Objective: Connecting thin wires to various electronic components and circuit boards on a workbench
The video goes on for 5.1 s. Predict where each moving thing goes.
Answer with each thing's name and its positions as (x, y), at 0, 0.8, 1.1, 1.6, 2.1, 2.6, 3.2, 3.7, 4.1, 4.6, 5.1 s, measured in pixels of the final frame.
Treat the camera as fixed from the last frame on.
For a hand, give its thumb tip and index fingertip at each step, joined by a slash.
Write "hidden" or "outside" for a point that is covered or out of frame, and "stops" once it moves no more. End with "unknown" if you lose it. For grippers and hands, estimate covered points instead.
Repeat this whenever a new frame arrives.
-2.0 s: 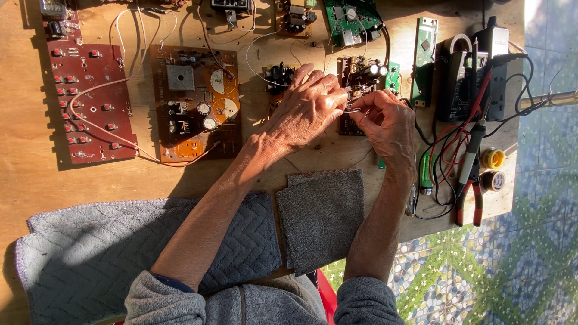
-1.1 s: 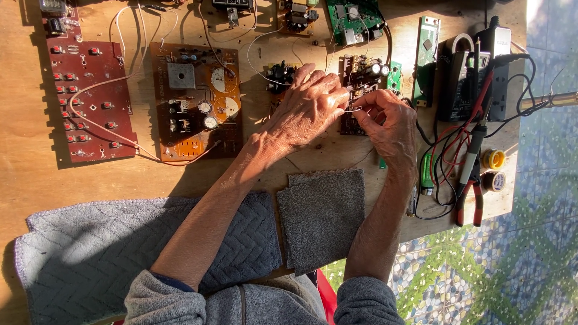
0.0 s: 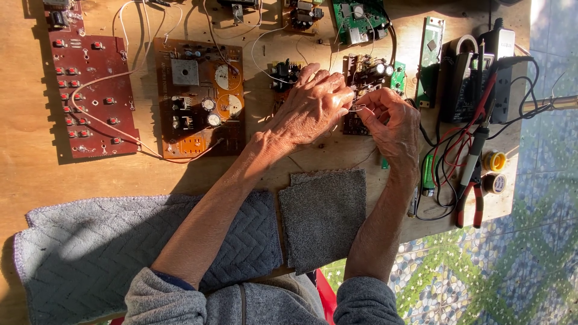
left hand: (350, 106)/(342, 104) (346, 102)/(341, 105) (345, 98)/(341, 102) (344, 97)/(339, 103) (344, 97)/(339, 103) (340, 97)/(340, 104) (357, 88)/(360, 92) (389, 72)/(389, 71) (346, 99)/(346, 94) (348, 97)/(346, 80) (314, 77)/(300, 73)

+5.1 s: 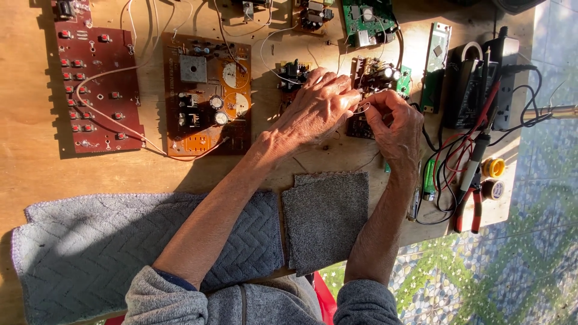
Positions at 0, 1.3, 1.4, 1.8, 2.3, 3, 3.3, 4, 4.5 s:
thin white wire: (361, 109) (364, 95) (364, 97) (364, 103) (364, 105) (360, 115) (362, 120) (372, 110) (369, 112)
dark brown circuit board with capacitors: (370, 89) (370, 89) (370, 89) (370, 89) (370, 89) (370, 89) (370, 89) (370, 89) (374, 103)
left hand: (317, 80)/(304, 75) (352, 108)/(351, 102) (355, 108)/(352, 103) (358, 109)/(357, 102) (359, 106)/(353, 104) (360, 104)/(351, 111) (358, 114)/(349, 112) (363, 107)/(356, 108) (365, 104)/(360, 107)
right hand: (367, 104)/(365, 104) (371, 95)/(372, 93) (373, 94)/(373, 93) (375, 94)/(371, 96) (369, 107)/(370, 103) (375, 95)/(374, 96) (402, 94)/(403, 93) (386, 107)/(390, 104) (365, 146)/(379, 120)

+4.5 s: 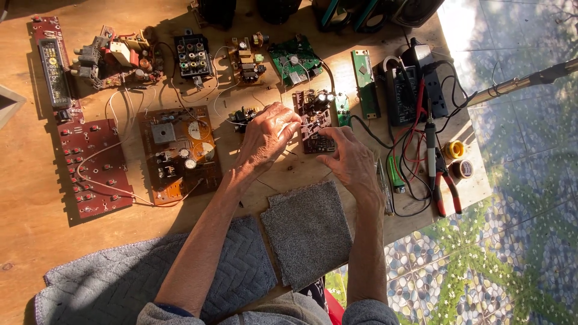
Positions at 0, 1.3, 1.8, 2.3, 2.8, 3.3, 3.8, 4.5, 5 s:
narrow green circuit board strip: (344, 116) (344, 116) (344, 116) (344, 116) (341, 128) (346, 120) (347, 122) (339, 119) (329, 122)
long green circuit board with chip: (366, 83) (366, 83) (355, 62) (357, 71) stops
right hand: (317, 155)/(321, 132) (358, 96)/(371, 84) (355, 83)/(363, 71) (351, 144)/(361, 138) (346, 149)/(358, 135) (358, 154)/(361, 146) (372, 157)/(370, 150) (364, 152)/(364, 147) (353, 154)/(357, 146)

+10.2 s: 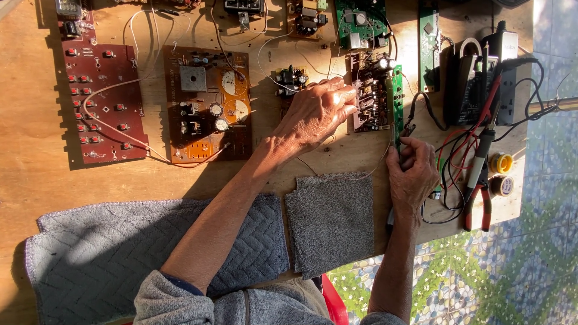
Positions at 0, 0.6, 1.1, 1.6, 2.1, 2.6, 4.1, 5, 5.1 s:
thin white wire: (359, 105) (358, 105) (358, 104) (359, 104) (358, 104) (359, 103) (363, 89) (364, 96) (365, 90)
narrow green circuit board strip: (398, 110) (399, 110) (398, 109) (398, 109) (400, 109) (400, 108) (397, 82) stops
left hand: (357, 106)/(354, 98) (357, 107)/(353, 97) (354, 105)/(350, 97) (359, 102)/(350, 87) (355, 104)/(346, 104) (354, 102)/(347, 102) (356, 101)/(353, 100) (354, 95)/(360, 94) (356, 83)/(376, 76)
right hand: (394, 146)/(404, 140) (394, 146)/(405, 140) (393, 146)/(405, 140) (393, 145)/(404, 139) (393, 146)/(404, 140) (393, 147)/(404, 140) (379, 81)/(381, 80) (366, 95)/(368, 93) (372, 94)/(370, 93)

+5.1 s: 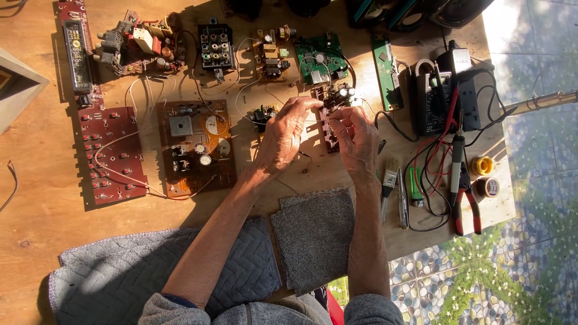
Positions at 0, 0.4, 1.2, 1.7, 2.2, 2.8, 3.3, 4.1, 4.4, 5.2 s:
thin white wire: (325, 115) (314, 119) (311, 116) (312, 116) (312, 116) (311, 115) (310, 115) stops
left hand: (310, 111)/(325, 103) (297, 101)/(311, 93) (271, 89)/(285, 83) (278, 94)/(291, 90) (284, 100)/(294, 99) (282, 101)/(292, 99) (276, 99)/(285, 96) stops

